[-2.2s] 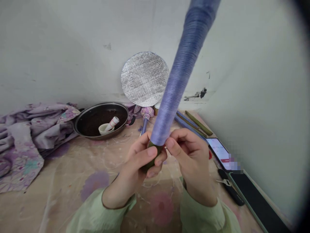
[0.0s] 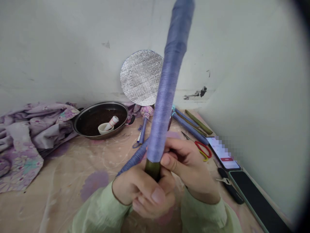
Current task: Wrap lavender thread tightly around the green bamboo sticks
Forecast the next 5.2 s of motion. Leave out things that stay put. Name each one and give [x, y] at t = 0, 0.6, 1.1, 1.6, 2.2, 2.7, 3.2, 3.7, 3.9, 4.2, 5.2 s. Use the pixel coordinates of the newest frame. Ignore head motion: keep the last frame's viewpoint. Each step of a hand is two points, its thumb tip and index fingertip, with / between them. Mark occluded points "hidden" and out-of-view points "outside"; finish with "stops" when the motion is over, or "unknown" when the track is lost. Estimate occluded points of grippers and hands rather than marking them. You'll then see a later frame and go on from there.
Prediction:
green bamboo stick wrapped in lavender thread: [164, 104] [182, 94] [184, 93] [181, 92] [175, 95] [185, 98] [176, 94] [189, 96] [188, 88] [184, 88] [178, 88]
right hand: [152, 160]/[147, 157] [155, 151]/[155, 151] [161, 134]/[159, 136] [160, 141]/[160, 144] [159, 140]/[161, 146] [162, 144]/[155, 138] [160, 138]/[153, 140] [156, 136]/[157, 135] [156, 140]/[155, 136] [159, 139]/[160, 144] [163, 137]/[164, 144]

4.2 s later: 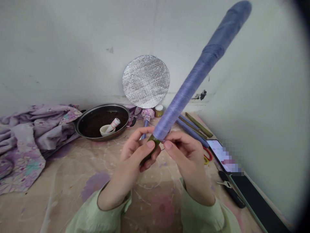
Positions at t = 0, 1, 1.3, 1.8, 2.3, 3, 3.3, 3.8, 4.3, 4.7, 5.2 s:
green bamboo stick wrapped in lavender thread: [185, 94] [180, 94] [181, 95] [179, 97] [182, 96] [198, 99] [206, 102] [199, 96] [189, 92] [178, 95] [183, 93]
left hand: [155, 138]/[156, 135] [160, 140]/[155, 144] [167, 149]/[159, 147] [162, 147]/[163, 145] [152, 144]/[164, 149] [150, 151]/[167, 159] [155, 149]/[170, 160] [161, 137]/[162, 161] [167, 142]/[168, 138] [165, 137]/[164, 142] [163, 138]/[162, 145]
right hand: [162, 141]/[163, 145] [165, 139]/[166, 146] [165, 141]/[165, 148] [165, 142]/[164, 147] [163, 143]/[164, 149] [162, 149]/[164, 152] [166, 150]/[162, 149] [168, 143]/[160, 142] [163, 136]/[161, 133] [164, 139]/[163, 137] [164, 141]/[165, 145]

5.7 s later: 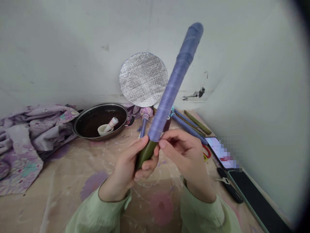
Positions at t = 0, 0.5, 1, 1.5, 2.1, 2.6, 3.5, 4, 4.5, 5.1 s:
green bamboo stick wrapped in lavender thread: [169, 98] [164, 99] [166, 101] [165, 110] [178, 101] [171, 96] [174, 100] [156, 111] [154, 113] [175, 95]
left hand: [148, 135]/[156, 156] [156, 154]/[143, 165] [154, 180]/[140, 179] unknown
right hand: [158, 142]/[160, 146] [157, 144]/[159, 148] [152, 154]/[157, 151] [152, 156]/[154, 159] [156, 141]/[157, 143] [158, 142]/[156, 142] [157, 150]/[160, 154] [154, 160]/[149, 157] [156, 160]/[144, 163] [154, 148]/[159, 146]

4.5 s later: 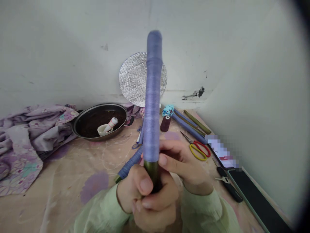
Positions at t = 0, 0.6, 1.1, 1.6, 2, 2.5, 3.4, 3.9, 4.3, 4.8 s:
green bamboo stick wrapped in lavender thread: [153, 113] [174, 95] [161, 94] [165, 94] [165, 99] [161, 101] [162, 103] [163, 106] [153, 103] [145, 99]
right hand: [155, 159]/[143, 162] [153, 147]/[158, 145] [156, 146]/[155, 145] [161, 143]/[163, 151] [155, 149]/[158, 157] [153, 152]/[156, 159] [150, 154]/[154, 158] [150, 160]/[135, 157] [155, 140]/[146, 142] [146, 143]/[145, 142]

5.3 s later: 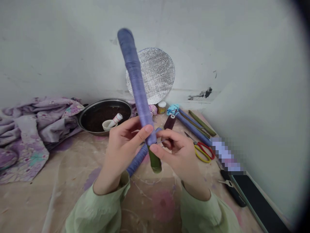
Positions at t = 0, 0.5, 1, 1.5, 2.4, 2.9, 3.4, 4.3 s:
green bamboo stick wrapped in lavender thread: [141, 104] [142, 107] [143, 109] [144, 113] [148, 127] [147, 123] [154, 124] [148, 109]
left hand: [154, 126]/[153, 124] [151, 123]/[151, 125] [152, 123]/[153, 123] [153, 121]/[155, 119] [151, 124]/[157, 115] [151, 125]/[157, 111] [149, 120]/[165, 117] [154, 126]/[150, 112]
right hand: [151, 144]/[153, 141] [156, 144]/[157, 149] [158, 142]/[159, 147] [156, 142]/[158, 148] [156, 143]/[161, 148] [156, 145]/[153, 160] [150, 144]/[148, 157] [154, 144]/[155, 150]

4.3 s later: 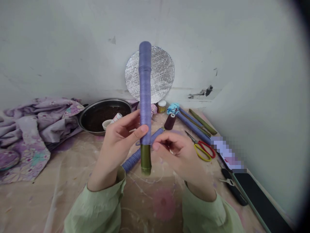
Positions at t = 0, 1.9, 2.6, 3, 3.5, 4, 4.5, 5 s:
green bamboo stick wrapped in lavender thread: [146, 109] [143, 116] [147, 103] [148, 97] [149, 101] [144, 111] [141, 108] [141, 116]
right hand: [152, 144]/[154, 150] [156, 157]/[142, 175] [145, 149]/[144, 148] [153, 149]/[155, 153] [152, 148]/[156, 153] [150, 151]/[158, 157] [153, 149]/[161, 157] [152, 149]/[160, 157]

